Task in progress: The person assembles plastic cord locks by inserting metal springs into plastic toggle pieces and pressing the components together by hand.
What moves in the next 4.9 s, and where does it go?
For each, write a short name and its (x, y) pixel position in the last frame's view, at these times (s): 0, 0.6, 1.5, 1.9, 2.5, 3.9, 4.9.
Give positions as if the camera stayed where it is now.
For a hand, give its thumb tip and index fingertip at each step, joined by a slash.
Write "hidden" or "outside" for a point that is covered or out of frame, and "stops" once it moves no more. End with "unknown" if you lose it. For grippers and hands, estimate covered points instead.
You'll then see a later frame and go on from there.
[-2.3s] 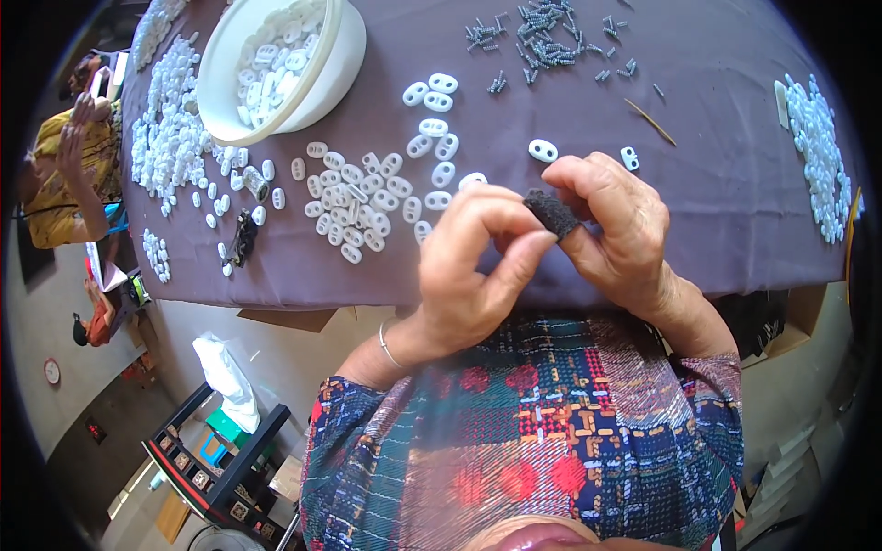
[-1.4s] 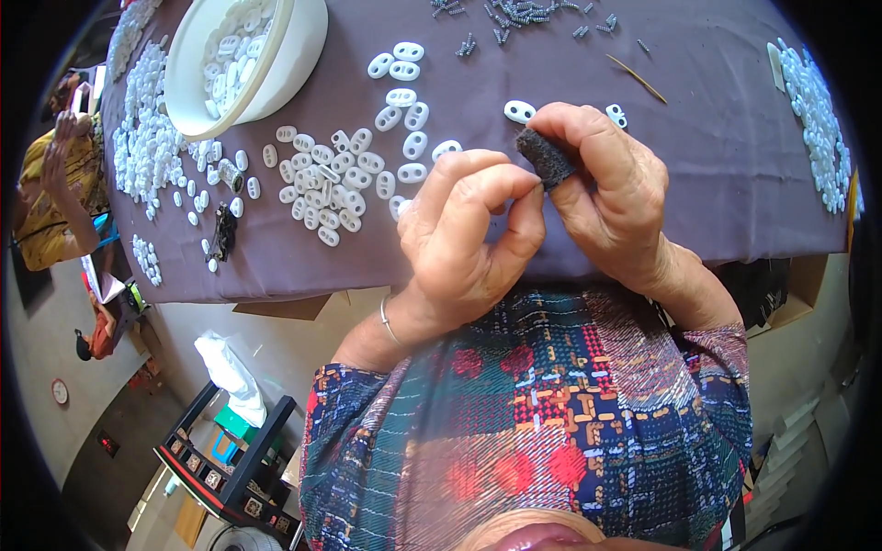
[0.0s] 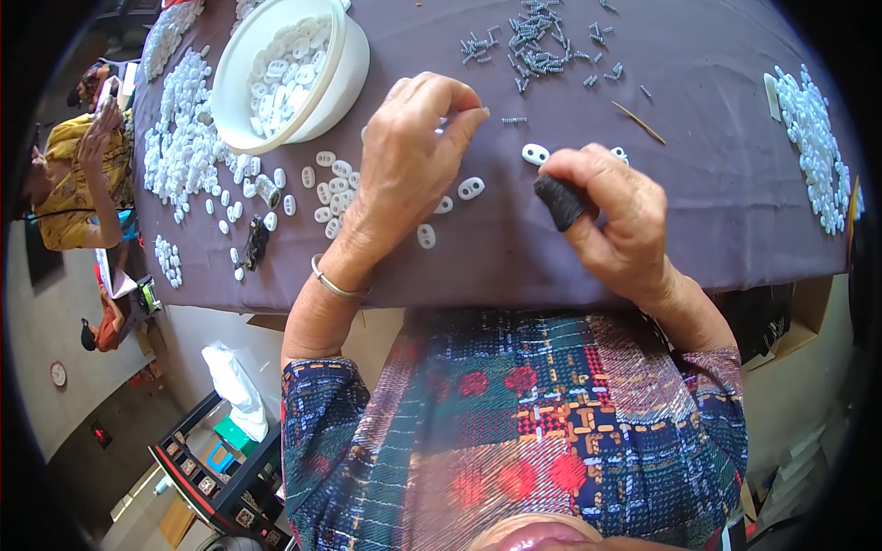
white two-hole toggle insert: (620, 156) (620, 156) (620, 156) (620, 156) (614, 155) (544, 176) (542, 180)
left hand: (477, 117)/(470, 109) (481, 131)/(474, 112) (468, 138)/(470, 124) (395, 123)/(435, 110) (448, 142)/(458, 128) (517, 159)/(537, 183) (531, 187)/(531, 182)
right hand: (554, 191)/(552, 170) (586, 171)/(575, 148) (598, 138)/(562, 105) (650, 92)/(645, 70) (635, 171)/(630, 148) (577, 183)/(559, 151) (555, 200)/(553, 188)

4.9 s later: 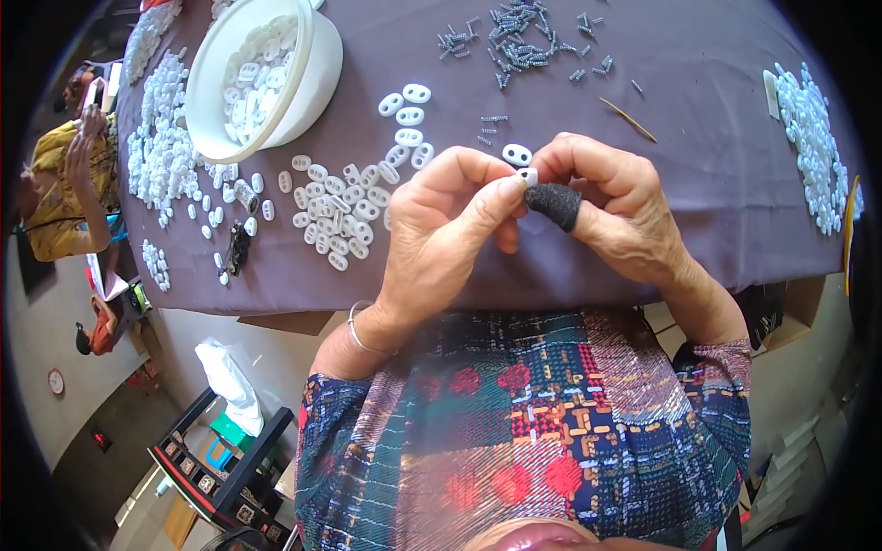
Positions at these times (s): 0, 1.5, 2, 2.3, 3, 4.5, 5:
white two-hole toggle insert: (528, 176) (543, 138) (538, 157) (534, 164) (527, 180) (543, 164) (531, 170)
small metal spring: (485, 141) (501, 132) (527, 166) (525, 168) hidden (532, 170) (535, 156)
left hand: (516, 185)/(516, 179) (485, 131)/(477, 118) (521, 175)/(504, 139) (518, 176)/(505, 139) (508, 187)/(503, 148) (523, 170)/(520, 170) (518, 177)/(518, 172)
right hand: (542, 198)/(540, 184) (577, 165)/(566, 138) (570, 179)/(551, 163) (563, 179)/(552, 166) (565, 199)/(552, 180) (585, 185)/(562, 170) (571, 184)/(550, 169)

